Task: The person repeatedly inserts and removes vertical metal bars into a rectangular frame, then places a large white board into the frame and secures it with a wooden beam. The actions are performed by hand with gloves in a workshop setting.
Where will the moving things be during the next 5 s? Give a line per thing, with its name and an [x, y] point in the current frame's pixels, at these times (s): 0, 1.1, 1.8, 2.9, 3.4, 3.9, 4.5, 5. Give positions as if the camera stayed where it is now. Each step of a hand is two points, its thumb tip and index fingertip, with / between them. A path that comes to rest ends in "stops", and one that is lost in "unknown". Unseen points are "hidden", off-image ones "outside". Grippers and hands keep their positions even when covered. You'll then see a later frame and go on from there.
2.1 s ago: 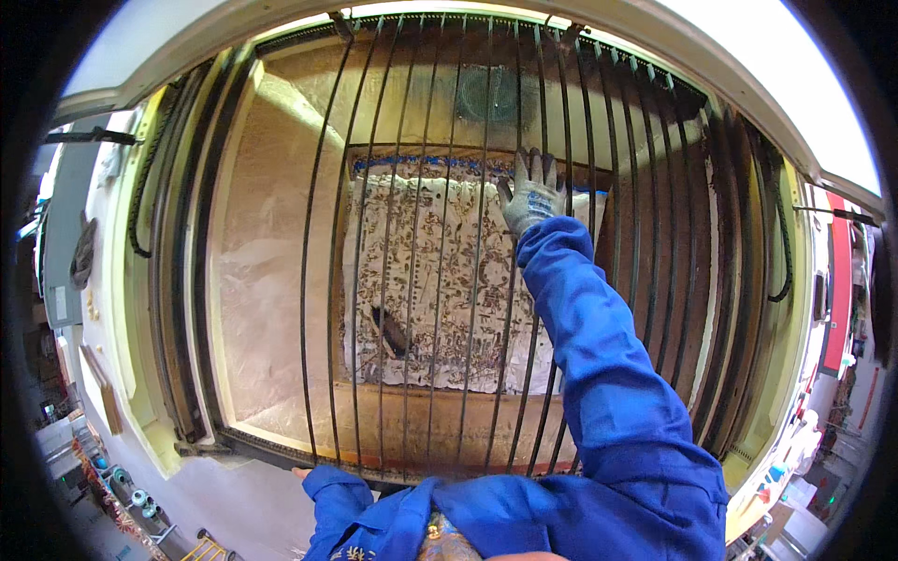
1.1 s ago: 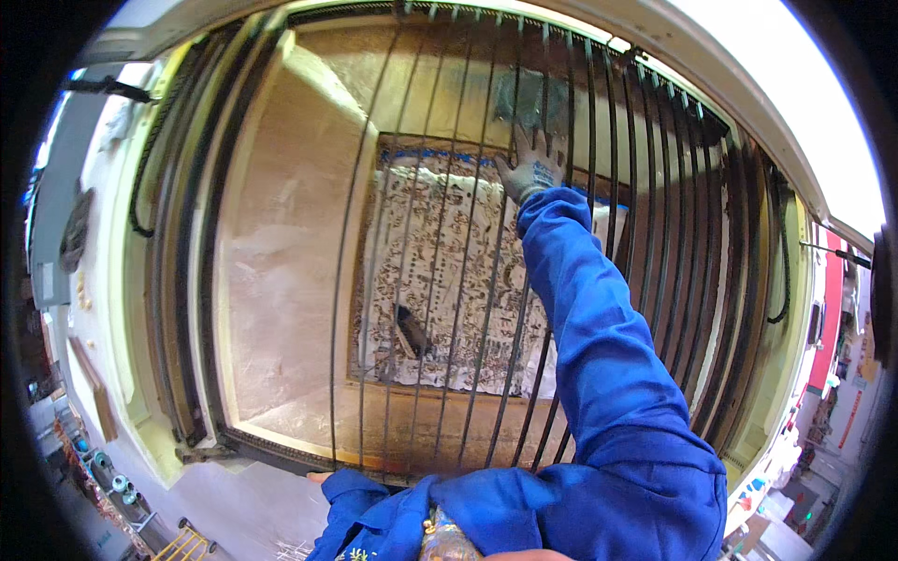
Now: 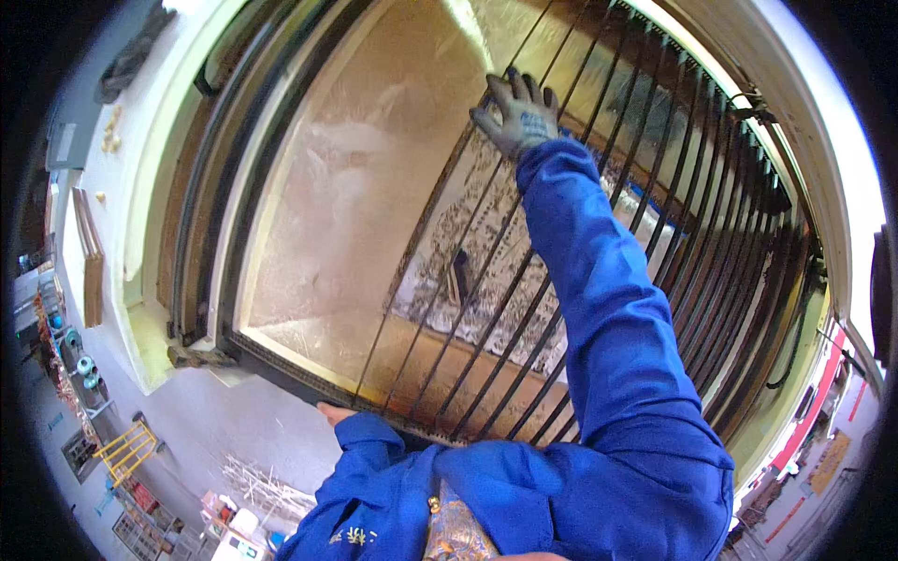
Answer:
large white board: hidden [73, 273] [73, 273] [73, 273] [73, 273] [171, 418] [226, 532] outside
left hand: [317, 405]/[329, 394] [322, 385]/[340, 376] [358, 425]/[340, 396] [334, 434]/[337, 431] [318, 470]/[322, 467] [279, 452]/[283, 450] [295, 458]/[304, 449] [364, 518]/[385, 520]
right hand: [474, 113]/[492, 74] [392, 416]/[382, 378] [461, 441]/[464, 410] [471, 433]/[480, 420] [230, 359]/[224, 328] [224, 394]/[237, 381] outside outside

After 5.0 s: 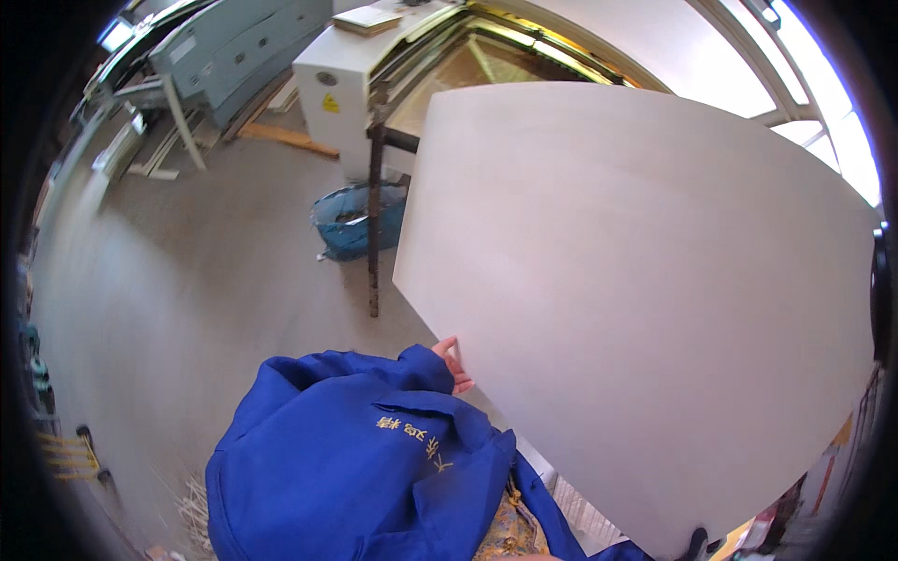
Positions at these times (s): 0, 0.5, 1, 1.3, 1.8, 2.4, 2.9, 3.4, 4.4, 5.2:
large white board: [631, 288] [637, 245] [545, 147] [548, 134] [552, 132] [553, 125] [561, 118] [557, 137] [726, 246] [587, 191]
left hand: [452, 332]/[472, 352] [525, 284]/[527, 286] [466, 237]/[473, 221] [448, 181]/[453, 173] [444, 162]/[445, 160] [447, 163]/[445, 162] [453, 140]/[452, 144] [440, 144]/[440, 147] [634, 291]/[625, 283] [497, 192]/[503, 193]
right hand: [704, 521]/[717, 497] [648, 409]/[645, 393] [509, 272]/[495, 277] [571, 267]/[575, 269] [592, 265]/[592, 267] [598, 242]/[599, 245] [625, 232]/[613, 222] [595, 218]/[590, 220] [707, 365]/[717, 362] [521, 236]/[527, 202]

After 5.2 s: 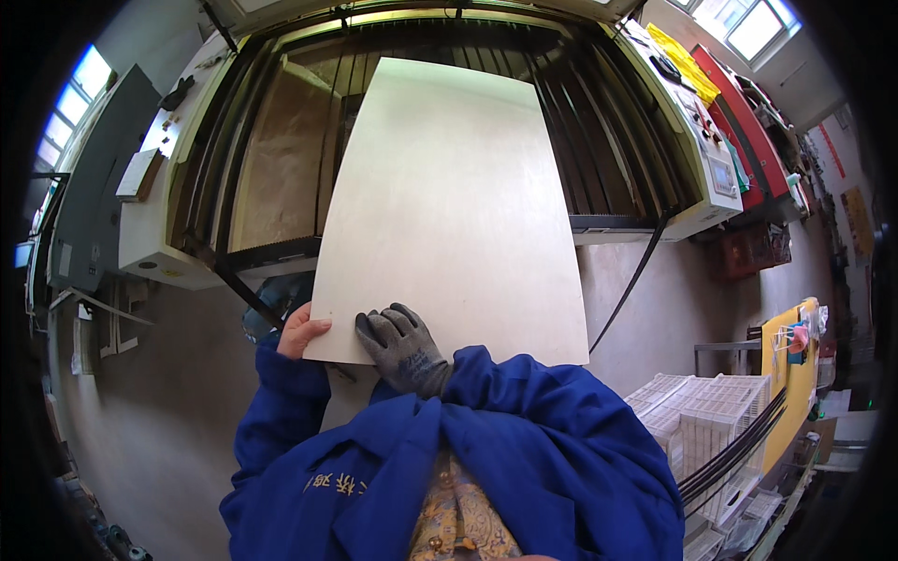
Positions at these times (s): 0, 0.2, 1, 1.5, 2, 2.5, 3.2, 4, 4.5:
large white board: [452, 210] [444, 202] [409, 212] [400, 151] [406, 138] [392, 135] stops
thin dark metal bar: hidden hidden hidden hidden hidden [559, 134] [533, 108] stops
left hand: [326, 320]/[340, 302] [321, 316]/[336, 291] [291, 345]/[298, 329] [302, 260]/[300, 244] [310, 239]/[309, 229] [279, 289]/[269, 284] [347, 346]/[338, 342] stops
right hand: [379, 355]/[361, 316] [382, 349]/[367, 311] [537, 282]/[539, 279] [507, 203]/[509, 202] [511, 192]/[519, 189] [552, 133]/[558, 130] [530, 104]/[530, 106] stops

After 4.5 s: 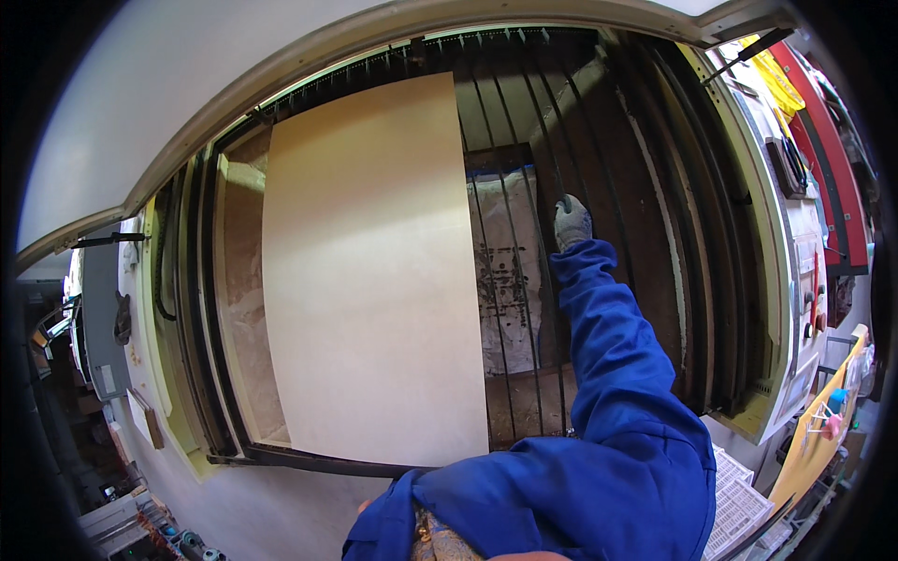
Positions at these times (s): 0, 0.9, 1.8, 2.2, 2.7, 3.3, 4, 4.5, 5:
large white board: [370, 271] [370, 271] [370, 271] [370, 271] [370, 271] [386, 278] [395, 274] [400, 294] [403, 302]
left hand: [376, 497]/[369, 491] [375, 495]/[368, 489] [372, 495]/[366, 489] [373, 496]/[366, 490] [368, 493]/[360, 487] [303, 418]/[289, 406] [318, 423]/[316, 413] [324, 440]/[322, 430] [332, 450]/[325, 437]
right hand: [559, 202]/[561, 197] [564, 201]/[564, 195] [559, 204]/[560, 197] [559, 204]/[561, 196] [555, 204]/[566, 194] [501, 435]/[510, 417] [518, 423]/[534, 407] [537, 426]/[549, 401] [548, 431]/[558, 406]

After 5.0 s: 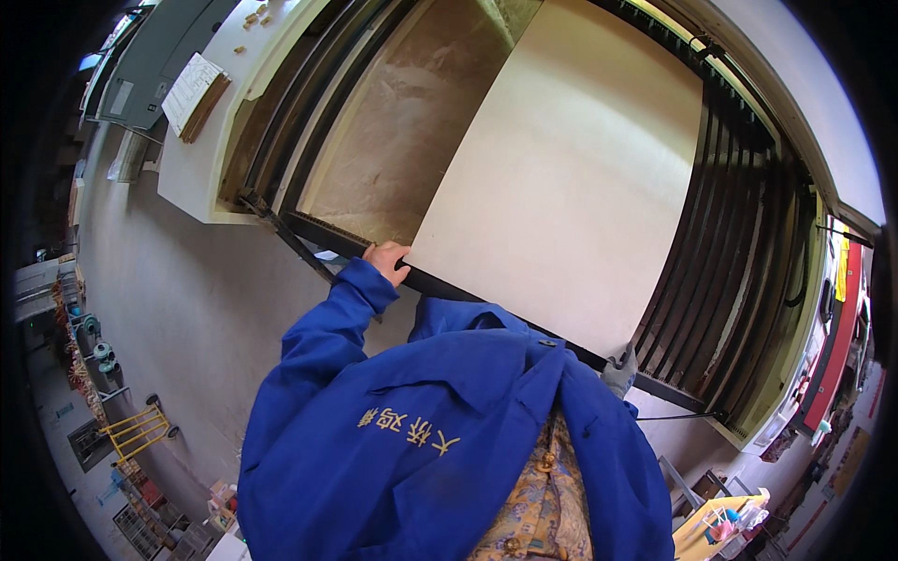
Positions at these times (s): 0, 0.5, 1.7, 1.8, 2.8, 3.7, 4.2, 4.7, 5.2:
large white board: [568, 182] [569, 182] [582, 156] [582, 156] [582, 156] [572, 164] [578, 160] [583, 156] [583, 154]
left hand: [407, 269]/[408, 250] [412, 268]/[410, 253] [410, 255]/[411, 238] stops

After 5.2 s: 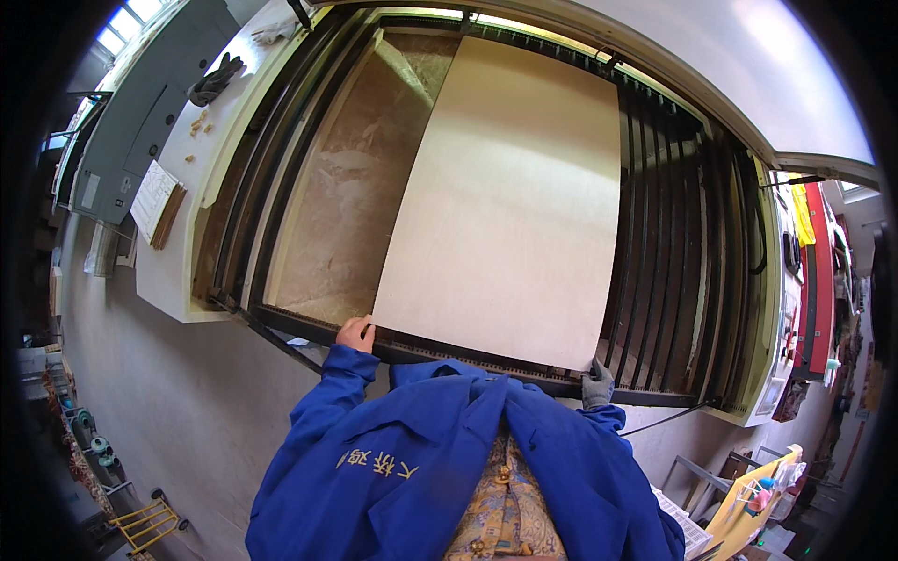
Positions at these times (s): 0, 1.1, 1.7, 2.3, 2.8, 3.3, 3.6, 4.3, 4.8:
large white board: [511, 201] [511, 227] stops
taped beam of dark bars: [288, 351] [288, 347] [333, 412] [369, 539] [451, 465] [476, 364] [481, 352] [476, 351] [493, 354]
left hand: [372, 327]/[367, 317] [278, 324]/[267, 317] [346, 404]/[333, 394] outside [263, 388]/[285, 372] [322, 299]/[329, 307] [330, 297]/[333, 299] [339, 328]/[335, 302] [324, 326]/[311, 311]
right hand: [584, 372]/[595, 356] [590, 418]/[602, 408] [530, 463]/[539, 453] [471, 459]/[493, 444] [552, 463]/[560, 449] [557, 390]/[559, 367] [560, 377]/[561, 352] [558, 377]/[560, 341] [590, 385]/[600, 356]

